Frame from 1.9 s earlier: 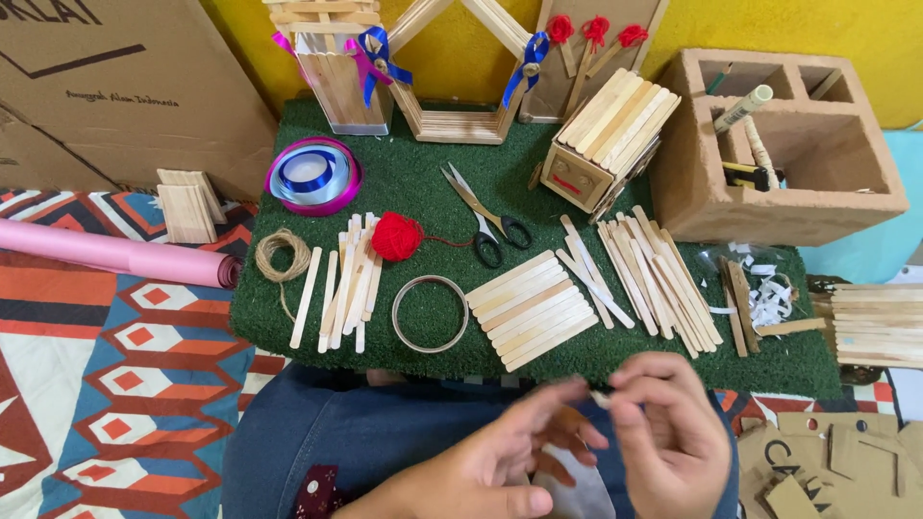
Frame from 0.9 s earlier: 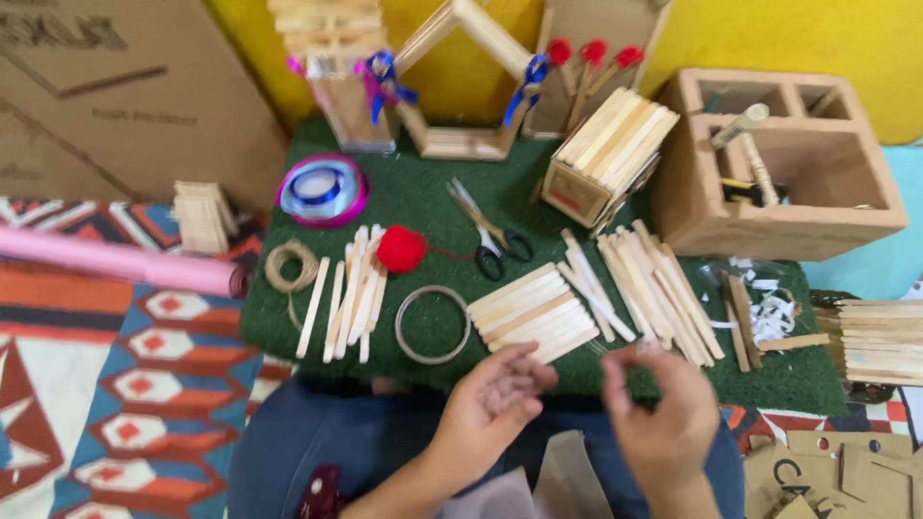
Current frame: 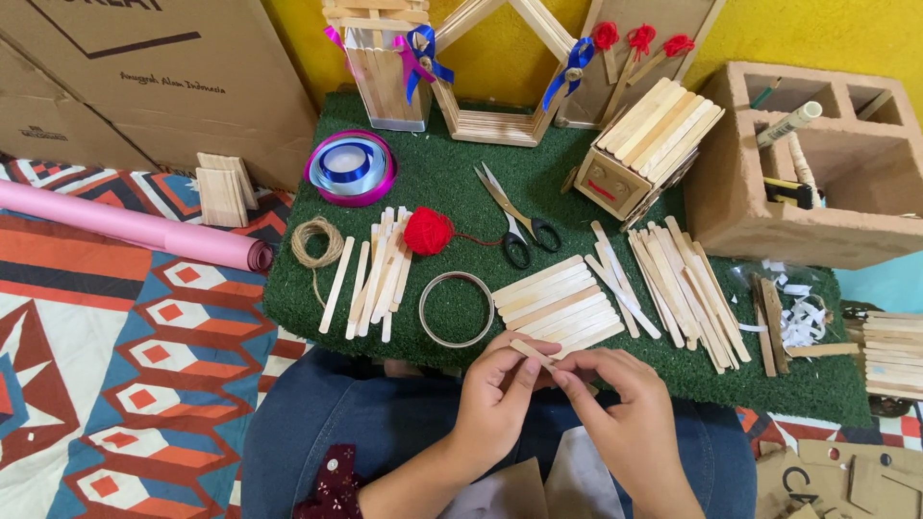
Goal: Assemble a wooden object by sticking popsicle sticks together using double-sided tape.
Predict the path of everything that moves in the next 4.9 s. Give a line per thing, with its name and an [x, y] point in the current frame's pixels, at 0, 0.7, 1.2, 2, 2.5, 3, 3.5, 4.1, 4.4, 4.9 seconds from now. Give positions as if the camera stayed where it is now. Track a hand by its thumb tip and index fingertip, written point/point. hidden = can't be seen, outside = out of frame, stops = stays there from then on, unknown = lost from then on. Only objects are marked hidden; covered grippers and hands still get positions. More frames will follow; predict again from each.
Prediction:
roll of double-sided tape: [456, 308] [456, 308] [456, 308] [456, 308] [456, 308] [456, 308] [456, 308] [456, 293] [460, 288] [475, 301]
wooden popsicle stick: [539, 358] [543, 360] [541, 361] [541, 362] [526, 345] [532, 360] [623, 274] stops
left hand: [538, 359]/[559, 363] [540, 363]/[564, 360] [541, 366]/[562, 362] [540, 358]/[558, 362] [503, 336]/[523, 334] [536, 355]/[543, 349] [493, 340]/[477, 293] [467, 334]/[471, 330] [468, 322]/[472, 323] [484, 339]/[487, 304]
right hand: [558, 374]/[556, 376] [555, 368]/[556, 371] [554, 368]/[556, 373] [554, 368]/[583, 376] [584, 375]/[599, 362] [557, 379]/[552, 371] [635, 298]/[643, 306] [510, 294]/[513, 300] [520, 256]/[535, 239] [496, 316]/[490, 289]

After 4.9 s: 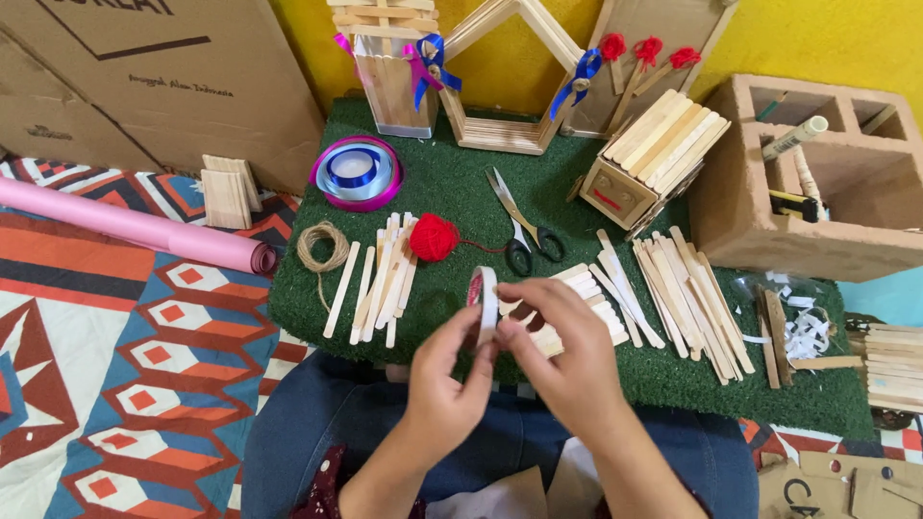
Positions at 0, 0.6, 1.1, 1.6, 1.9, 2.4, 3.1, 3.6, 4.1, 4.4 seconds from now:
black-handled scissors: [524, 222] [524, 222] [524, 222] [524, 222] [527, 219] [545, 230] [584, 262] [587, 364] [561, 394] [569, 388]
roll of double-sided tape: [483, 306] [482, 301] [470, 328] [483, 318] [465, 330] [455, 333] [465, 332] [491, 354] [504, 357] [501, 356]
left hand: [491, 344]/[494, 309] [509, 346]/[517, 322] [515, 353]/[506, 336] [482, 354]/[504, 331] [459, 334]/[480, 314] [462, 336]/[473, 309] [475, 353]/[474, 316] [492, 365]/[501, 342] [491, 381]/[517, 381] [494, 375]/[514, 349]
right hand: [504, 321]/[498, 295] [526, 337]/[530, 315] [524, 333]/[517, 326] [514, 346]/[510, 338] [546, 252]/[549, 232] [568, 256]/[558, 238] [578, 315]/[572, 273] [560, 420]/[585, 368] [545, 443]/[572, 397] [558, 433]/[586, 382]

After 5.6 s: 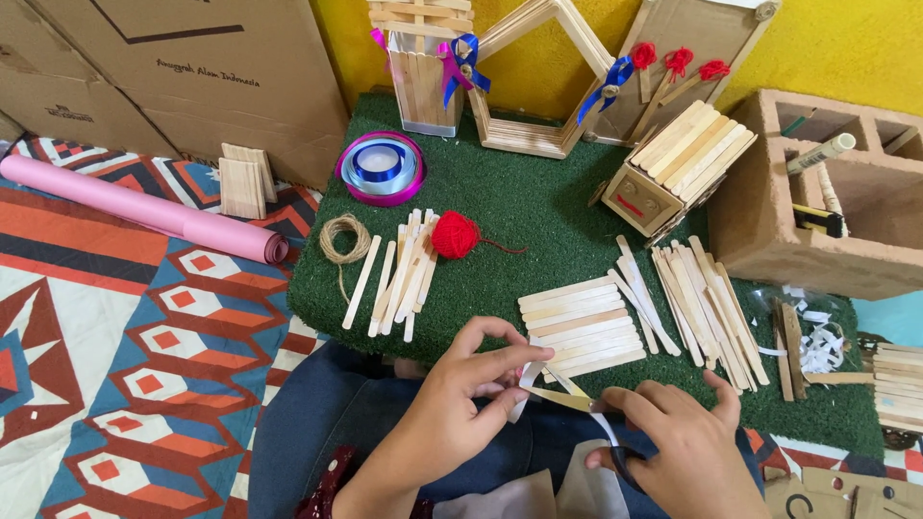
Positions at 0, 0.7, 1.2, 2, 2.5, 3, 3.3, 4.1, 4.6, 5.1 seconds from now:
roll of double-sided tape: [524, 386] [517, 377] [517, 374] [506, 348] [506, 360] [520, 376] [521, 377] [531, 387] [536, 406] [541, 411]
left hand: [519, 389]/[551, 361] [516, 381]/[532, 323] [517, 381]/[533, 321] [505, 359]/[515, 334] [501, 364]/[522, 345] [519, 390]/[537, 339] [518, 384]/[537, 337] [524, 408]/[557, 349] [530, 428]/[576, 374] [534, 440]/[576, 387]
right hand: [586, 452]/[602, 405] [574, 452]/[594, 404] [575, 452]/[590, 403] [578, 451]/[602, 401] [581, 451]/[602, 402] [585, 447]/[607, 399] [592, 445]/[614, 399] [588, 456]/[601, 408] [626, 452]/[608, 411] [603, 465]/[614, 420]

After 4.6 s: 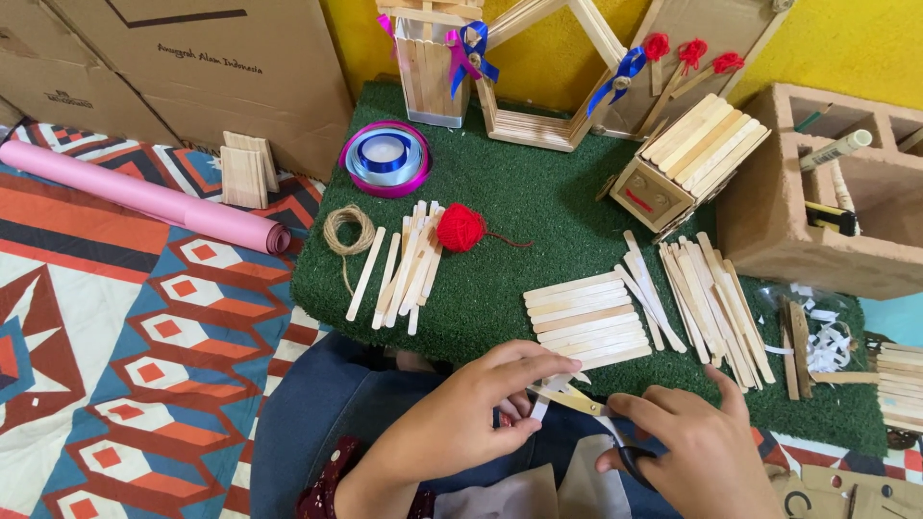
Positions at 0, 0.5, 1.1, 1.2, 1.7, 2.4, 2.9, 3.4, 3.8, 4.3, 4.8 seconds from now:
black-handled scissors: [596, 409] [602, 414] [645, 383] [660, 379] [664, 379] [601, 390] [560, 396] [557, 400] stops
roll of double-sided tape: [539, 399] [544, 405] [515, 369] [487, 356] [485, 299] [479, 292] stops
white strip of tape: hidden hidden hidden [521, 327] [527, 277] [502, 326] [540, 354] stops
left hand: [533, 421]/[581, 369] [537, 433]/[581, 381] [518, 393]/[550, 342] [505, 348]/[522, 321] [531, 301]/[520, 273] [505, 328]/[502, 311] [535, 350]/[530, 350] stops
right hand: [628, 446]/[611, 406] [605, 459]/[616, 414] [622, 438]/[660, 388] [635, 431]/[677, 386] [644, 429]/[676, 389] [573, 446]/[606, 390] [531, 456]/[555, 390] [533, 453]/[548, 408] [538, 457]/[550, 423] [539, 461]/[550, 423] [536, 457]/[547, 413]

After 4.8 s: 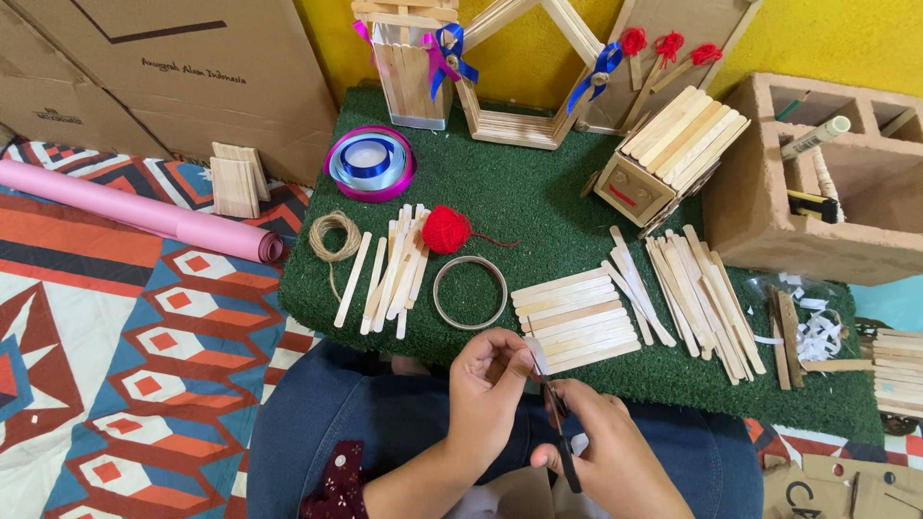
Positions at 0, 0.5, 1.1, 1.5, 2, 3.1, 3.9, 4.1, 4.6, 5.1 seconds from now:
black-handled scissors: [552, 401] [552, 400] [553, 400] [555, 398] [551, 396] [555, 399] [600, 397] [576, 443] [554, 428] [554, 421]
white strip of tape: [535, 355] [536, 354] [533, 350] [533, 349] [531, 349] [538, 364] [477, 338] [503, 343] [508, 341] [514, 346]
left hand: [531, 350]/[527, 353] [531, 351]/[528, 354] [530, 346]/[529, 350] [529, 346]/[529, 352] [521, 338]/[526, 349] [521, 345]/[528, 361] [450, 323]/[473, 335] [488, 333]/[497, 340] [504, 345]/[503, 342] [513, 355]/[515, 347]
right hand: [533, 455]/[544, 411] [534, 453]/[542, 407] [537, 446]/[561, 433] [533, 446]/[568, 434] [523, 446]/[561, 432] [525, 448]/[564, 396] [565, 430]/[594, 385] [553, 503]/[553, 441] [549, 499]/[549, 450] [539, 482]/[548, 438]

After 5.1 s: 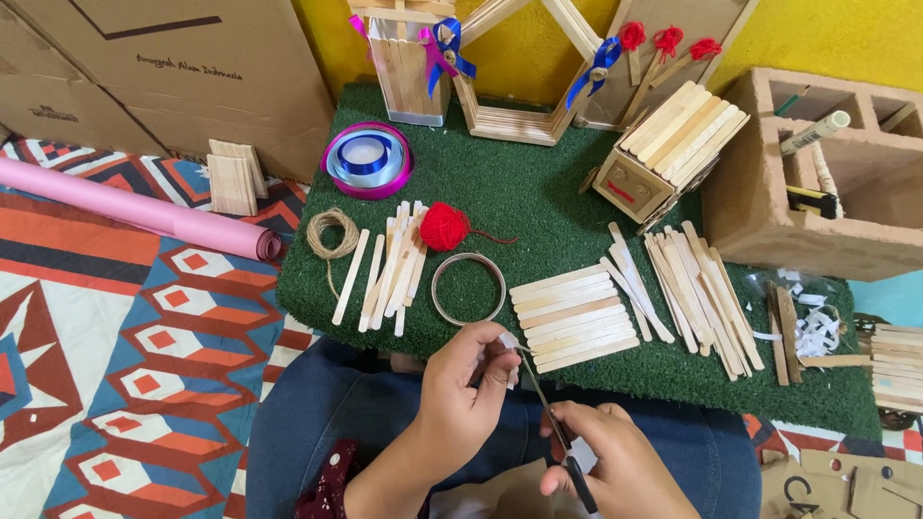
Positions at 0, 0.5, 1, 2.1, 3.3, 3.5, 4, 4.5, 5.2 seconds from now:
black-handled scissors: [552, 421] [550, 419] [546, 419] [534, 403] [538, 402] [563, 386] [548, 408] [550, 436] [522, 216]
white strip of tape: [512, 346] [509, 344] [513, 362] [519, 383] [524, 379] [518, 395] [525, 280] [540, 341] [405, 251]
white strip of tape: hidden hidden hidden hidden hidden hidden hidden [529, 412] [477, 291]
left hand: [511, 355]/[513, 347] [517, 369]/[501, 312] [505, 351]/[508, 354] [506, 359]/[500, 373] [517, 356]/[519, 365] [518, 363]/[513, 374] [508, 363]/[511, 300] [520, 396]/[528, 346] [430, 314]/[401, 264]
right hand: [538, 483]/[547, 438] [521, 474]/[541, 435] [521, 479]/[541, 436] [510, 456]/[517, 406] [507, 439]/[539, 430] [531, 428]/[555, 409] [532, 464]/[557, 413] [532, 506]/[550, 423] [505, 248]/[553, 230]

